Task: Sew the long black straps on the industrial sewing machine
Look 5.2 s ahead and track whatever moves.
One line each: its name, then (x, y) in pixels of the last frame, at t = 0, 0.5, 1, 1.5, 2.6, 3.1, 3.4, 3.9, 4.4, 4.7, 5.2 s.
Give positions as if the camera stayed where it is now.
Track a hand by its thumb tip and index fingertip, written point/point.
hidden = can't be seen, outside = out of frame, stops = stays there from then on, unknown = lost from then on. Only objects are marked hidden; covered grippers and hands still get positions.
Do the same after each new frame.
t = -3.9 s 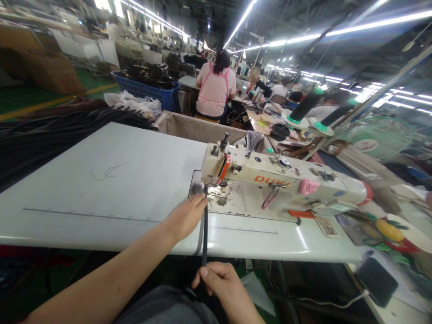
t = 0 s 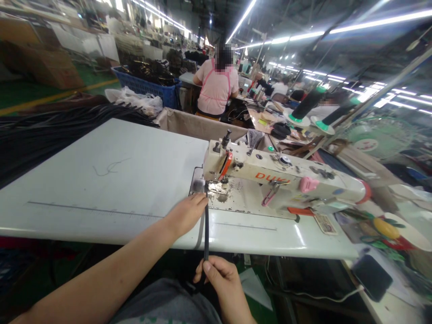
right hand: (203, 260)/(196, 275) (200, 266)/(195, 280) (202, 256)/(196, 263) (203, 258)/(196, 268) (200, 264)/(195, 280) (202, 257)/(196, 261) (202, 258)/(196, 269) (202, 258)/(196, 271) (203, 257)/(197, 272) (202, 260)/(197, 272) (201, 252)/(197, 254)

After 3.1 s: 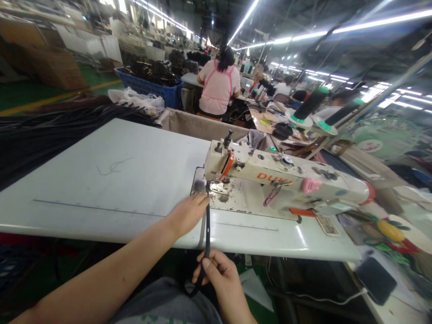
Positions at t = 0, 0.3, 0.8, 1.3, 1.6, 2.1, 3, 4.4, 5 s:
long black strap: (208, 229) (208, 230) (207, 230) (208, 230) (208, 231) (207, 226) (207, 229) (208, 223) (208, 201)
right hand: (203, 257)/(197, 261) (204, 257)/(197, 268) (203, 258)/(197, 270) (204, 257)/(198, 271) (203, 259)/(198, 272) (203, 252)/(198, 253) (203, 253)/(197, 263) (202, 255)/(199, 265) (198, 258)/(196, 267)

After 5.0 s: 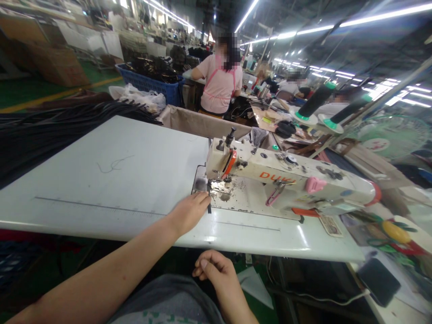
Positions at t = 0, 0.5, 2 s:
long black strap: (209, 200) (209, 187) hidden

